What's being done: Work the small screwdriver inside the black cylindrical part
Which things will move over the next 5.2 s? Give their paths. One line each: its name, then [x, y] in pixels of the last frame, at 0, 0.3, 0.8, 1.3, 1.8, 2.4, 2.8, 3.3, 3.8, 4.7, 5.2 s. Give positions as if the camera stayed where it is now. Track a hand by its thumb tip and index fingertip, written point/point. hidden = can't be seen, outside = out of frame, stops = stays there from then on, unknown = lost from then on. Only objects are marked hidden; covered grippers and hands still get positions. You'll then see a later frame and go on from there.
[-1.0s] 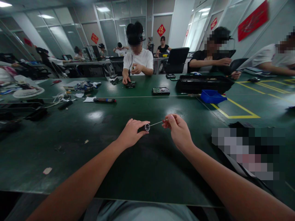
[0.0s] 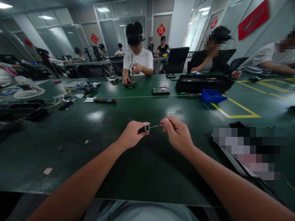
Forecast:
right hand: [164, 121]/[160, 124] [165, 121]/[159, 119] [168, 115]/[164, 119] [168, 115]/[165, 118] [165, 119]/[162, 120] [164, 121]/[162, 122] [164, 120]/[162, 121] [165, 119]/[162, 121] [164, 121]/[162, 121] [161, 120]/[162, 123] [165, 119]/[162, 120]

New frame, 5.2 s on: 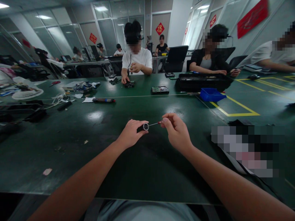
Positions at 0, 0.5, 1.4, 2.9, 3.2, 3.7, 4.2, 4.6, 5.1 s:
black cylindrical part with silver rim: [143, 127] [144, 128] [143, 128] [145, 127] [143, 127] [144, 130] [137, 117] [144, 126] [146, 129]
left hand: [147, 132]/[149, 123] [146, 131]/[149, 123] [147, 132]/[149, 123] [147, 130]/[150, 122] [146, 131]/[148, 123] [147, 133]/[149, 126] [140, 119]/[141, 115] [148, 127]/[149, 127] [151, 132]/[150, 130]
right hand: [164, 118]/[161, 119] [168, 113]/[166, 118] [158, 122]/[164, 128] [167, 114]/[165, 118] [168, 114]/[166, 118] [164, 118]/[163, 121] [165, 116]/[164, 122] [164, 118]/[160, 122] [160, 121]/[160, 128]

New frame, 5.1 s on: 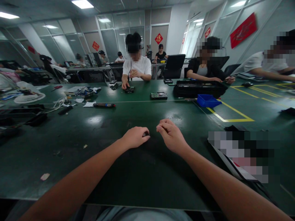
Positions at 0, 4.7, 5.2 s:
right hand: [159, 126]/[158, 132] [159, 132]/[154, 128] [159, 131]/[154, 128]

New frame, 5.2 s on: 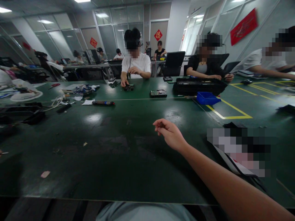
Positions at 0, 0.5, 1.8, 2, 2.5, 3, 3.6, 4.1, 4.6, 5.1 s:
right hand: [158, 129]/[153, 126] [159, 123]/[155, 120] [160, 122]/[158, 122] [160, 121]/[159, 121] [156, 125]/[161, 129] [157, 131]/[153, 131] [161, 123]/[155, 122] [165, 118]/[160, 121] stops

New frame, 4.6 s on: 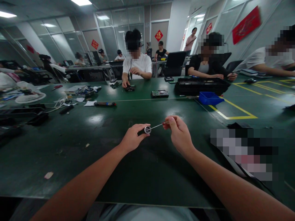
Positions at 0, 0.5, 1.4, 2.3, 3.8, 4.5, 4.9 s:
small red-handled screwdriver: [163, 124] [162, 124] [158, 127] [158, 127] [159, 129] [158, 125] [161, 128]
right hand: [169, 117]/[165, 120] [168, 119]/[165, 121] [161, 127]/[158, 125] [162, 125]/[159, 118] [162, 125]/[158, 125] [163, 122]/[159, 123] [166, 117]/[163, 123]

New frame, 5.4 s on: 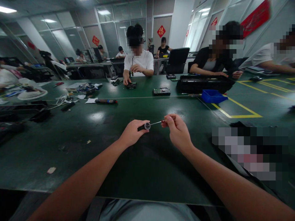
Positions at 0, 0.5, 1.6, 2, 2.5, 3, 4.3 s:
right hand: [168, 116]/[164, 118] [160, 122]/[163, 127] [165, 122]/[160, 121] [164, 122]/[161, 121] [165, 121]/[161, 121] [168, 116]/[164, 119] [163, 121]/[161, 122]

